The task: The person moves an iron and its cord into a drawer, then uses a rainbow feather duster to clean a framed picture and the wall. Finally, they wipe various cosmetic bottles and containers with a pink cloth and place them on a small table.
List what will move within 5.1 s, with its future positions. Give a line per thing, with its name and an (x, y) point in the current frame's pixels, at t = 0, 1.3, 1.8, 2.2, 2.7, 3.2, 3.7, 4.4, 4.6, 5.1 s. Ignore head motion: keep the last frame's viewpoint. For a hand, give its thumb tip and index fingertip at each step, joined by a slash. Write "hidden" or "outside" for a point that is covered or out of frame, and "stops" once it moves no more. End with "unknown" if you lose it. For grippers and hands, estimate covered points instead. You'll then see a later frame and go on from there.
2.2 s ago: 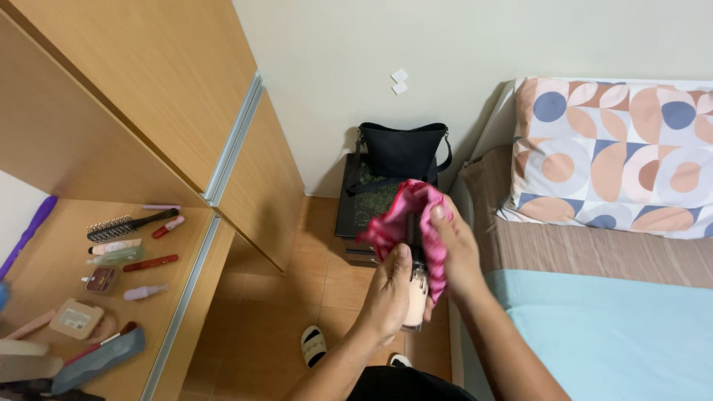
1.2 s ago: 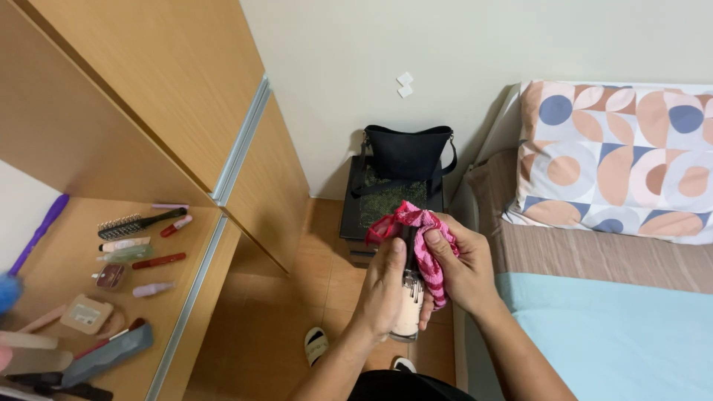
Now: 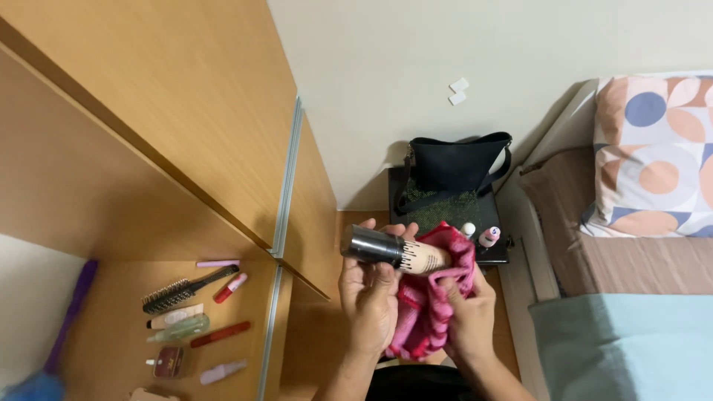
pink striped cloth: (430, 299) (504, 198) (510, 194) (504, 212) (533, 219) (528, 217) (482, 203) (398, 286) (400, 300) (415, 307)
foundation bottle with dark cap: (398, 252) (525, 96) (525, 87) (506, 124) (490, 179) (479, 190) (487, 196) (510, 214) stops
light blue rectangular case: outside outside outside outside outside outside outside outside outside (301, 356)
left hand: (383, 263)/(371, 222) (497, 149)/(491, 140) (497, 139)/(496, 138) (500, 170)/(488, 159) (485, 205)/(479, 194) (470, 215)/(467, 203) (446, 204)/(439, 198) (370, 300)/(366, 296) (330, 336)/(310, 352) (320, 341)/(300, 383)
right hand: (439, 283)/(449, 259) (515, 174)/(506, 172) (521, 166)/(505, 172) (511, 179)/(496, 190) (549, 203)/(554, 200) (538, 215)/(545, 199) (495, 188)/(494, 185) (391, 258)/(382, 267) (390, 269)/(380, 275) (406, 275)/(398, 284)

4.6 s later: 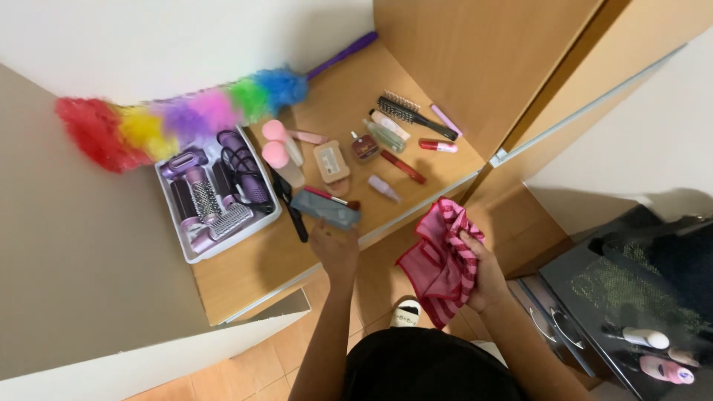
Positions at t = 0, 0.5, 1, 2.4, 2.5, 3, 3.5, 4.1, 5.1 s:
pink striped cloth: (441, 262) (444, 281) (445, 274) (486, 211) (489, 221) (447, 235) (453, 228) (444, 243) (502, 321)
light blue rectangular case: (325, 209) (322, 213) (313, 216) (489, 205) (485, 211) (511, 176) (516, 195) (538, 162) (658, 253)
left hand: (352, 224)/(326, 218) (335, 219)/(293, 228) (331, 226)/(312, 222) (453, 250)/(447, 229) (457, 255)/(458, 245) (433, 231)/(441, 208) (421, 229)/(437, 217) (420, 219)/(436, 203) (519, 253)/(514, 252)
right hand: (464, 232)/(447, 227) (467, 250)/(450, 249) (465, 246)/(449, 243) (480, 189)/(472, 184) (485, 191)/(477, 182) (437, 252)/(455, 215) (453, 247)/(464, 206) (434, 259)/(452, 214) (508, 310)/(510, 300)

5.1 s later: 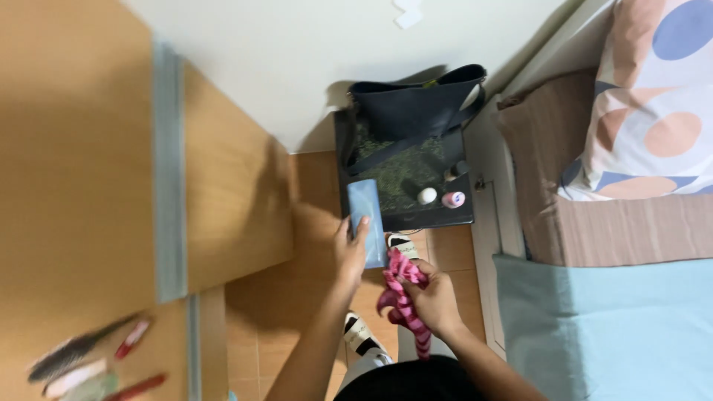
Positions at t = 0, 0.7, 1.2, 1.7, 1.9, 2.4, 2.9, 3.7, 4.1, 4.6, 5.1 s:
pink striped cloth: (404, 295) (406, 229) (381, 225) (301, 308) (293, 347) (295, 360) (295, 357) outside outside outside outside
light blue rectangular case: (367, 223) (406, 142) (438, 211) stops
left hand: (364, 220)/(365, 217) (389, 178)/(389, 164) (352, 190)/(350, 182) (269, 287)/(272, 268) (258, 342)/(252, 323) outside/(227, 390) outside outside outside outside outside
right hand: (400, 281)/(395, 267) (412, 232)/(420, 200) (389, 220)/(390, 194) (293, 289)/(286, 271) (269, 337)/(265, 324) (272, 348)/(269, 333) (273, 347)/(272, 332) (236, 383)/(234, 391) outside outside outside

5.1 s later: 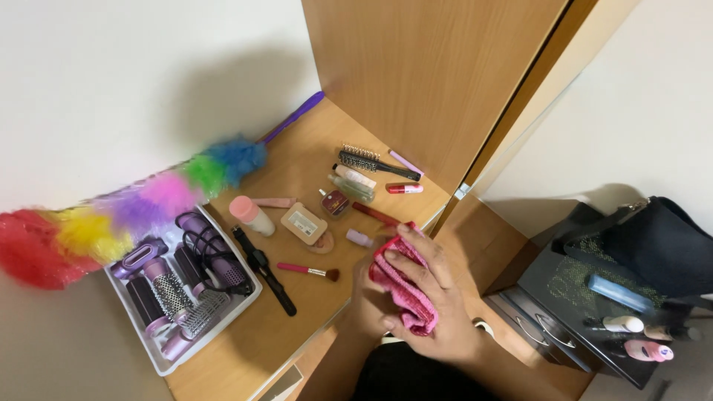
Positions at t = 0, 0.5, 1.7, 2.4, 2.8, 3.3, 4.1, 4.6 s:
pink striped cloth: (405, 285) (419, 266) (510, 283) (531, 305) (533, 305) (529, 300) (520, 260) (493, 280)
clear bottle with pink cap: hidden hidden outside (635, 197) (642, 178) (637, 189) (694, 268) (694, 268)
left hand: (416, 272)/(405, 246) (411, 259)/(414, 245) (523, 240)/(510, 229) (524, 249)/(521, 232) (524, 235)/(522, 218) (528, 249)/(530, 230) (488, 226)/(478, 213) (491, 244)/(472, 231)
right hand: (400, 284)/(404, 242) (421, 279)/(412, 232) (501, 276)/(517, 266) (527, 289)/(533, 288) (529, 287)/(533, 290) (523, 284)/(529, 285) (537, 243)/(536, 238) (516, 243)/(482, 236)

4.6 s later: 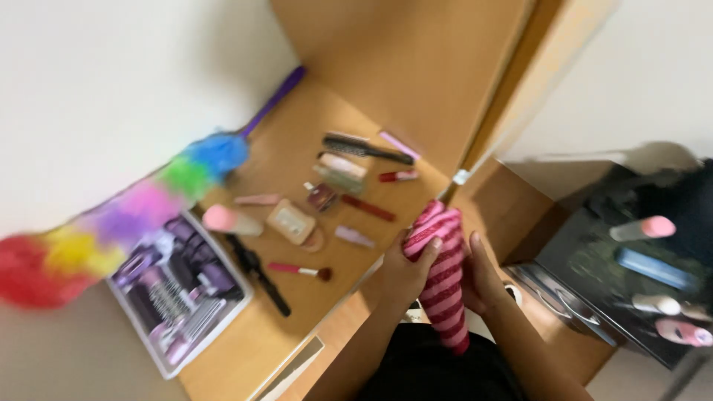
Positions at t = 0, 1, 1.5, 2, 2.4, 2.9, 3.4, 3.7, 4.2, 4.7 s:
pink striped cloth: (440, 273) (431, 257) (377, 247) (435, 247) (414, 263) (426, 319) (409, 313) (418, 336) (426, 256) (566, 306)
white bottle with pink cap: (232, 221) (264, 230) (366, 227) (393, 291) (394, 292) (353, 271) (337, 265) (347, 275) (436, 245) (611, 319)
left hand: (435, 238)/(421, 225) (255, 229)/(275, 218) (364, 234)/(393, 216) (381, 249)/(426, 276) (382, 244)/(410, 240) (373, 253)/(384, 235) (349, 222)/(352, 220) (311, 224)/(364, 219) (400, 252)/(401, 229) (527, 301)/(518, 281)
right hand: (467, 233)/(438, 227) (434, 249)/(421, 234) (381, 269)/(373, 225) (418, 189)/(411, 207) (385, 220)/(385, 209) (388, 311)/(378, 279) (385, 298)/(385, 269) (387, 315)/(375, 279) (413, 269)/(435, 230) (582, 260)/(553, 257)

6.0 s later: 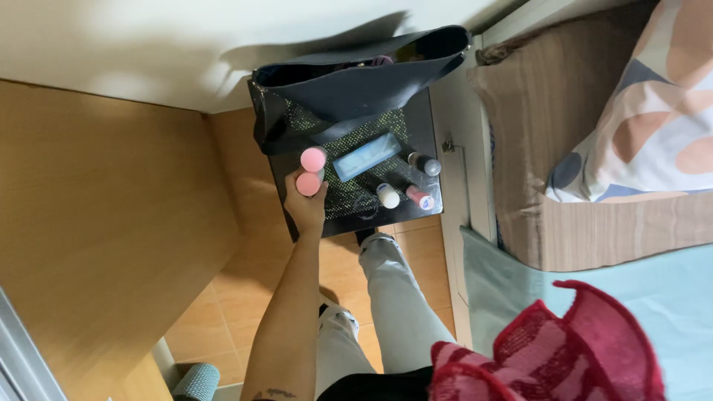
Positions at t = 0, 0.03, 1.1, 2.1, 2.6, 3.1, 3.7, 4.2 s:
pink striped cloth: (551, 351) (557, 351) (334, 319) (198, 395) (216, 378) outside (150, 357) outside
white bottle with pink cap: (309, 183) (309, 183) (308, 315) stops
left hand: (325, 182)/(302, 173) (325, 182)/(302, 173) (298, 234)/(297, 215) outside (120, 376)/(68, 400) outside outside outside
right hand: outside outside/(532, 382) (316, 267)/(311, 252) (162, 390)/(164, 360) (182, 360)/(194, 354) outside (98, 345)/(116, 339) outside

